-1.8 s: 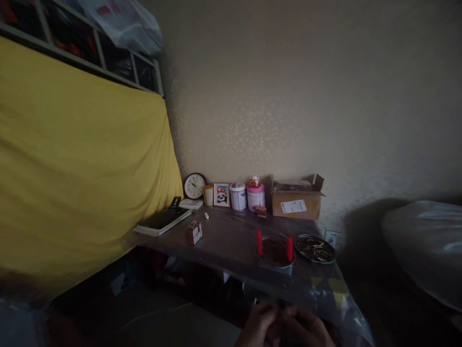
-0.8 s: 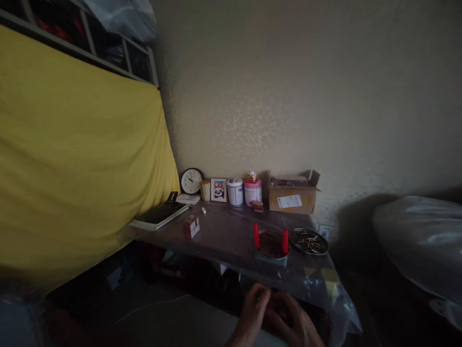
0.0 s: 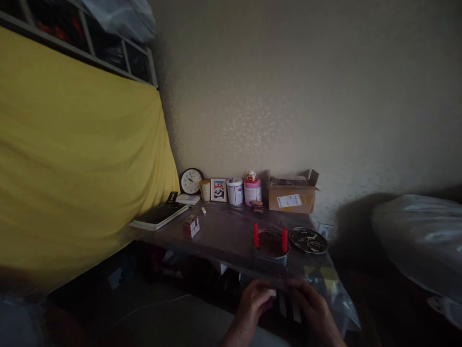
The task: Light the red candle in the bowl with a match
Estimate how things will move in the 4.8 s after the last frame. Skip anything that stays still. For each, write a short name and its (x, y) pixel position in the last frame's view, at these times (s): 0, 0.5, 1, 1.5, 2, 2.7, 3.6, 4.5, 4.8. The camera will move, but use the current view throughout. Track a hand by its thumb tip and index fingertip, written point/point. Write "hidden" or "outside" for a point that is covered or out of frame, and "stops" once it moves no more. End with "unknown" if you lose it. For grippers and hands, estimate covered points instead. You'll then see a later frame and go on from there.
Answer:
wooden match: (284, 284) (284, 283) (284, 288) (281, 285) (283, 288) (282, 285) (282, 285) (318, 268) (318, 267)
right hand: (290, 286)/(287, 286) (292, 287)/(288, 283) (288, 289)/(287, 289) (286, 294)/(284, 290) (290, 297)/(286, 290) (295, 295)/(288, 289) (295, 292)/(290, 292) (325, 276)/(320, 276) (331, 274)/(326, 276)

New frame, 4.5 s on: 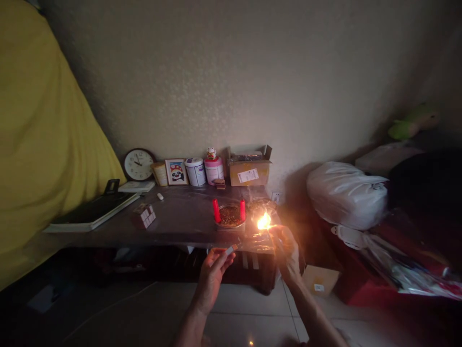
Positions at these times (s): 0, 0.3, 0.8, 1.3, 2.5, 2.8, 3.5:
wooden match: (268, 226) (268, 225) (264, 224) (256, 213) (247, 199) stops
right hand: (273, 230)/(270, 232) (277, 228)/(273, 230) (272, 226)/(269, 228) (263, 212)/(261, 214) (253, 198)/(252, 203) stops

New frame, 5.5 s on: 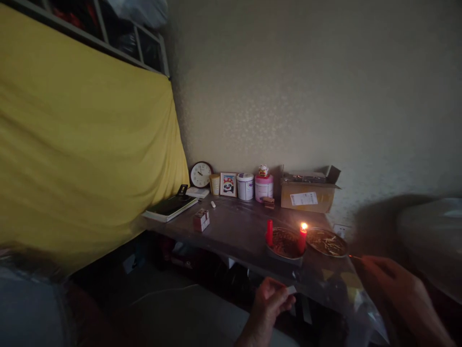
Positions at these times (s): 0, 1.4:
small matchbox: (290, 290) (293, 300)
left hand: (283, 287)/(283, 289) (298, 305)/(294, 302)

